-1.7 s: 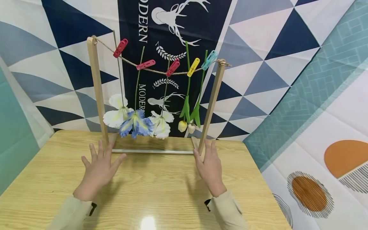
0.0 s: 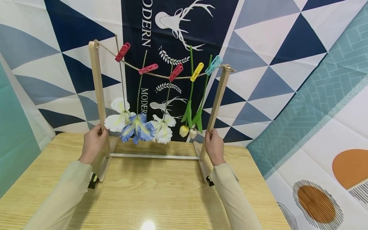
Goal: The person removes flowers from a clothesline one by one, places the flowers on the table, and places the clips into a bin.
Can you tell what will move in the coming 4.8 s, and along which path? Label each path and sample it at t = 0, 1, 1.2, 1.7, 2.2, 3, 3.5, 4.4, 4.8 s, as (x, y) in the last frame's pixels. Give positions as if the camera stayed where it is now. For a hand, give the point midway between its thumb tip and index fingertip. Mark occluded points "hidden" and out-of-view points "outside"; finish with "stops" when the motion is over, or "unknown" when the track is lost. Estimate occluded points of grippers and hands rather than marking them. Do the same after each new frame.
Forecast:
wooden clothesline rack: (154, 157) (152, 163) stops
left hand: (112, 128) (106, 135) (105, 135) (105, 134) (105, 135) (100, 125) (104, 122) (124, 104) (125, 103)
right hand: (214, 132) (217, 136) (216, 138) (215, 139) (214, 139) (219, 137) (218, 136) (173, 99) (145, 64)

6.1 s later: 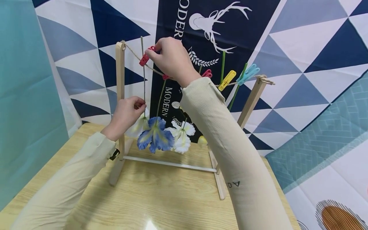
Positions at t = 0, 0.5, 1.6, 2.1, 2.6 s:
white iris flower: (139, 123) (140, 122) (140, 121) (141, 117) (136, 116)
red clothespin: (147, 56) (146, 58) (150, 55) (151, 55) (159, 69)
left hand: (151, 105) (151, 105) (149, 104) (146, 102) (134, 107)
right hand: (155, 53) (154, 52) (160, 49) (165, 50) (173, 66)

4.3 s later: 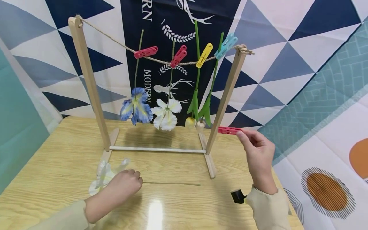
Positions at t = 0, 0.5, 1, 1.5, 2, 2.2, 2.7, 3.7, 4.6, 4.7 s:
white iris flower: (105, 176) (110, 180) (111, 182) (109, 182) (109, 182) (109, 182) (109, 180) (108, 187) stops
red clothespin: (229, 130) (236, 151) (225, 164) (226, 164) (226, 165) stops
left hand: (139, 182) (142, 187) (144, 191) (143, 191) (143, 190) (143, 191) (143, 189) (128, 122) (140, 97) (141, 97)
right hand: (244, 132) (249, 153) (238, 165) (236, 168) (236, 168) (237, 168) (238, 161) (210, 123) (166, 63) (163, 57)

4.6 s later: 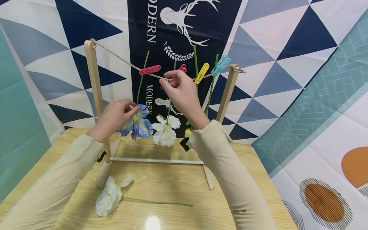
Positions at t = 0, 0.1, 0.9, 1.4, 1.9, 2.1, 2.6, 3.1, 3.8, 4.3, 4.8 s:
blue iris flower: (138, 123) (138, 122) (136, 124) (134, 124) (131, 125) (128, 125) (124, 127) (121, 136) (104, 145) (117, 156) (125, 159)
red clothespin: (150, 70) (150, 70) (149, 71) (149, 70) (149, 70) (149, 69) (155, 59) (178, 48) (245, 88) (260, 131) (244, 158)
left hand: (143, 109) (144, 108) (143, 104) (142, 104) (140, 103) (138, 104) (134, 107) (136, 116) (144, 151) (150, 165) (156, 167)
right hand: (168, 78) (166, 73) (160, 68) (160, 67) (159, 68) (161, 66) (168, 56) (194, 48) (259, 90) (272, 134) (255, 161)

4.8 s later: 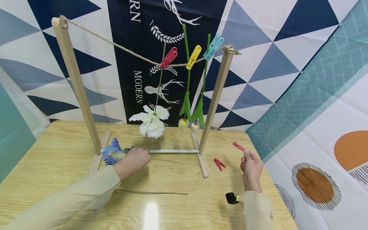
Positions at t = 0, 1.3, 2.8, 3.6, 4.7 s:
blue iris flower: (114, 153) (117, 160) (111, 157) (110, 166) (110, 166)
red clothespin: (239, 147) (223, 160) stops
left hand: (148, 160) (153, 163) (149, 160) (146, 118) (164, 109)
right hand: (250, 149) (234, 162) (237, 155) (215, 110) (177, 52)

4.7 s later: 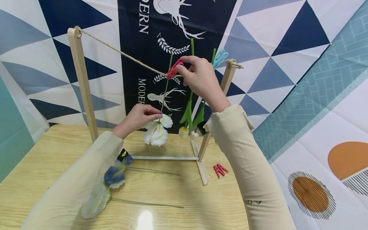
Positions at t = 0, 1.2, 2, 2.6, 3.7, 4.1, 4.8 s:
white iris flower: (158, 130) (140, 130) (119, 150) (126, 176) (127, 185) stops
red clothespin: (175, 69) (180, 61) (252, 93) (242, 160) (223, 180) stops
left hand: (167, 116) (153, 116) (141, 137) (155, 175) (155, 180) (155, 183) (157, 177)
right hand: (184, 63) (192, 56) (266, 93) (254, 163) (234, 180) stops

